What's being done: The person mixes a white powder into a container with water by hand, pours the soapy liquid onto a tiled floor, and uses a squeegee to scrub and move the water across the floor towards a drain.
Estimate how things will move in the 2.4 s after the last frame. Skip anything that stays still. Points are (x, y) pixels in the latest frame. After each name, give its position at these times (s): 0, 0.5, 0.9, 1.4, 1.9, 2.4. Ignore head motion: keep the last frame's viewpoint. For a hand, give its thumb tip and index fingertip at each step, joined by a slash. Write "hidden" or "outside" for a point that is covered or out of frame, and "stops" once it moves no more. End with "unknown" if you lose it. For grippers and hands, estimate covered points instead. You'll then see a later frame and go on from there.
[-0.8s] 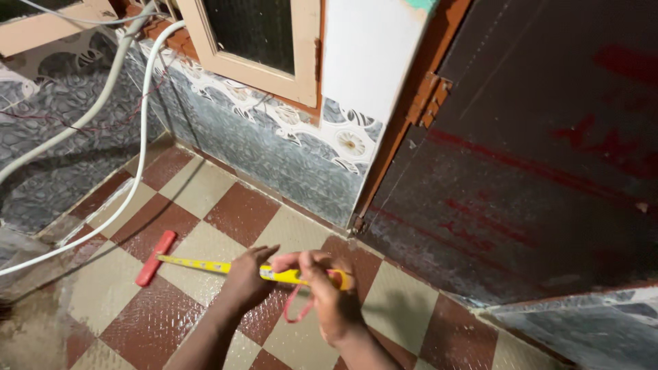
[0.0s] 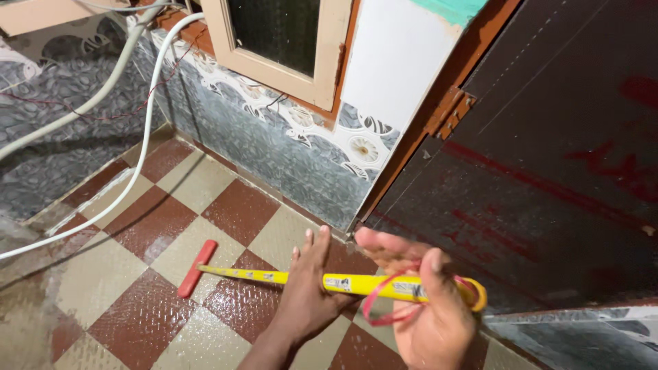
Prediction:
red squeegee with yellow handle: (283, 277) (294, 266) (282, 237) (311, 240) (376, 267) (360, 268)
left hand: (349, 299)/(318, 230) (343, 285)/(331, 237) (331, 257)/(323, 216) (348, 231)/(347, 216) (400, 271)/(405, 242) (386, 281)/(386, 244)
right hand: (440, 262)/(390, 245) (409, 269)/(362, 261) (392, 222)/(358, 217) (425, 233)/(388, 218) (561, 265)/(505, 254) (507, 274)/(465, 280)

